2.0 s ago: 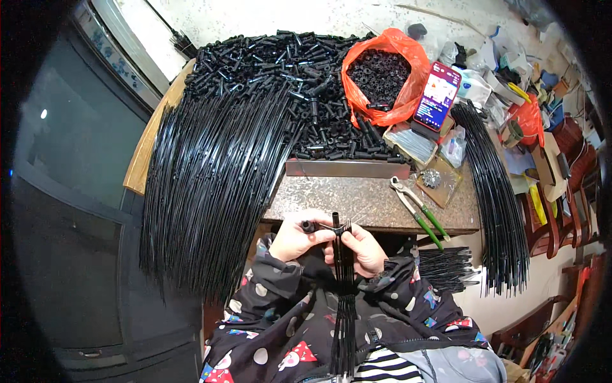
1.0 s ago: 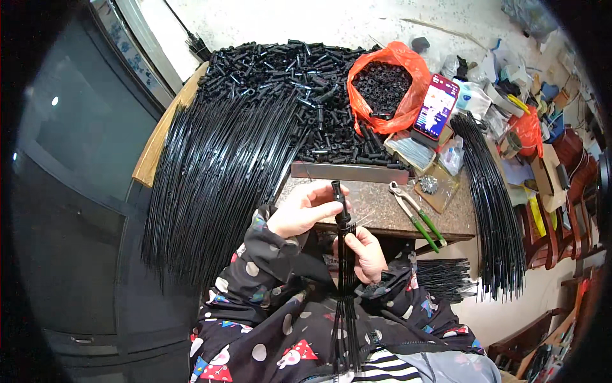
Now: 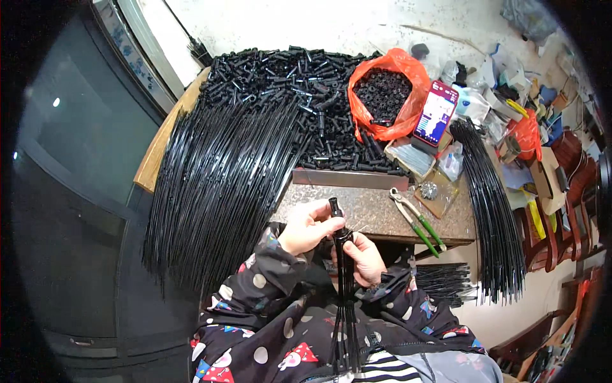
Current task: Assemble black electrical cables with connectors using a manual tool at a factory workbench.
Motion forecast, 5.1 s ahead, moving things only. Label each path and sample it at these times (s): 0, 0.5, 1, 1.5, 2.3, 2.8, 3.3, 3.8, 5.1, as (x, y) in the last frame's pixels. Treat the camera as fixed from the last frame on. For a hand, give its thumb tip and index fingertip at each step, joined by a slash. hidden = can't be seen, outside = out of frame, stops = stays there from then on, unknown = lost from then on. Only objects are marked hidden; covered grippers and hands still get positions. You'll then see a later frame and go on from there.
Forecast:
bundle of thin black ribs: (345, 300) (331, 303) (335, 293) (354, 309) (341, 253) (339, 239) (342, 237) (306, 222) (316, 220)
black plastic tube connector: (338, 218) (345, 231) (358, 229) (347, 272) (344, 242) (343, 208) (346, 215) (312, 210) (332, 193)
green-handled pincers: (413, 217) (413, 217) (413, 217) (413, 217) (413, 217) (413, 217) (413, 217) (413, 217) (372, 267)
left hand: (347, 233)/(348, 229) (350, 267)/(345, 236) (348, 259)/(355, 244) (349, 270)/(354, 265) (348, 274)/(356, 254) (361, 247)/(357, 232) (365, 239)/(366, 232) (352, 233)/(341, 224) (363, 276)/(352, 198)
right hand: (354, 252)/(347, 248) (355, 254)/(348, 251) (360, 252)/(351, 251) (356, 282)/(347, 276) (355, 276)/(359, 262) (356, 246)/(364, 236) (356, 243)/(368, 219) (408, 249)/(411, 236) (383, 312)/(370, 302)

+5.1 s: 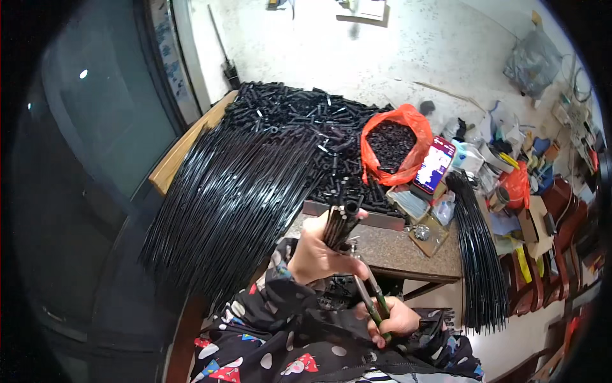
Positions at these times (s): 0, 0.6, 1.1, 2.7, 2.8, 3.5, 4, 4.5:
bundle of thin black ribs: (334, 237) (330, 233) (333, 235) (307, 230) (299, 230) (319, 230) (318, 206) (326, 235)
black plastic tube connector: (348, 216) (344, 212) (349, 217) (313, 215) (305, 219) (333, 217) (328, 200) (335, 223)
green-handled pincers: (370, 290) (368, 281) (373, 278) (375, 259) (399, 254) (378, 282) (382, 262) (372, 287)
left hand: (371, 283)/(363, 222) (371, 279)/(362, 224) (373, 283)/(369, 228) (350, 241)/(339, 225) (338, 246)/(331, 242) (346, 253)/(349, 239) (358, 226)/(356, 227) (369, 280)/(357, 237)
right hand: (381, 327)/(369, 320) (382, 311)/(385, 282) (387, 312)/(390, 284) (385, 305)/(385, 294) (405, 305)/(402, 289) (412, 308)/(400, 311) (391, 316)/(384, 309) (385, 321)/(382, 318)

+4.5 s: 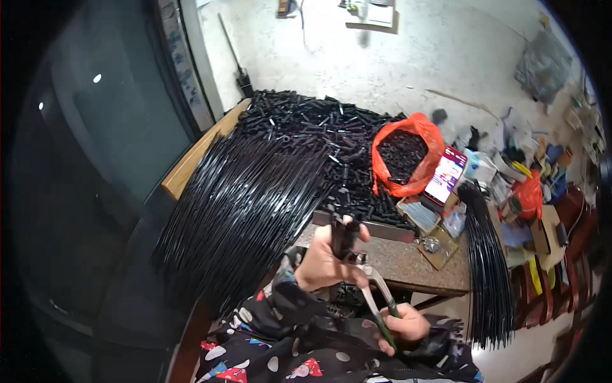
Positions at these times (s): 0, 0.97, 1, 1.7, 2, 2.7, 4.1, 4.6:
bundle of thin black ribs: (339, 245) (350, 242) (353, 239) (349, 222) (353, 221) (383, 253) (339, 249) (347, 249)
black plastic tube connector: (349, 235) (364, 232) (366, 231) (361, 224) (361, 223) (393, 249) (348, 241) (362, 243)
green-handled pincers: (380, 299) (376, 299) (373, 298) (412, 233) (413, 230) (445, 232) (381, 305) (396, 301)
left hand: (377, 292)/(369, 250) (393, 268)/(380, 254) (394, 265)/(382, 252) (391, 255)/(382, 228) (391, 252)/(381, 228) (416, 280)/(412, 244) (382, 280)/(376, 259) (385, 275)/(374, 265)
right hand: (389, 332)/(387, 328) (382, 327)/(371, 318) (378, 327)/(372, 323) (436, 249)/(437, 237) (438, 245)/(438, 233) (417, 258)/(425, 252) (391, 330)/(375, 308) (401, 318)/(393, 294)

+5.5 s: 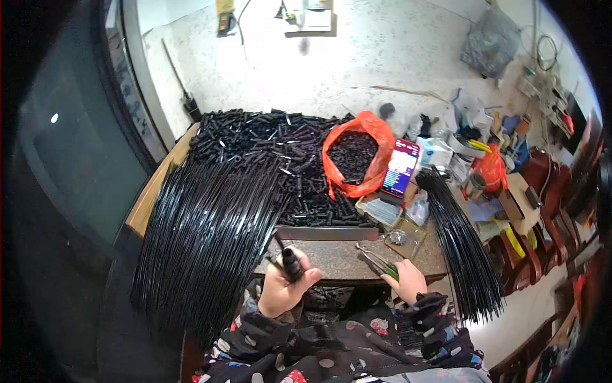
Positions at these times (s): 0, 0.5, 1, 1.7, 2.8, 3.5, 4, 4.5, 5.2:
bundle of thin black ribs: (284, 266) (304, 276) (385, 288) (366, 260) (387, 229) (335, 300) (339, 288) (354, 267) (353, 277)
black plastic tube connector: (292, 263) (196, 258) (328, 312) hidden hidden hidden hidden hidden hidden
green-handled pincers: (380, 263) (387, 261) (392, 261) stops
small black plastic ring cap: hidden hidden hidden hidden hidden (343, 269) (348, 259) (369, 243) (363, 249)
left hand: (326, 280)/(313, 275) (182, 256)/(203, 265) (334, 312)/(341, 326) (372, 269)/(356, 271) (362, 179)/(364, 172) (339, 273)/(346, 264) (341, 268)/(351, 261) (351, 259)/(345, 252) (362, 265)/(356, 255)
right hand: (391, 287)/(403, 278) (404, 290)/(407, 264) (451, 269)/(438, 265) (381, 256)/(375, 252) (403, 219)/(397, 215) (360, 282)/(361, 272) (360, 275)/(363, 263) (377, 258)/(370, 247) (373, 263)/(370, 251)

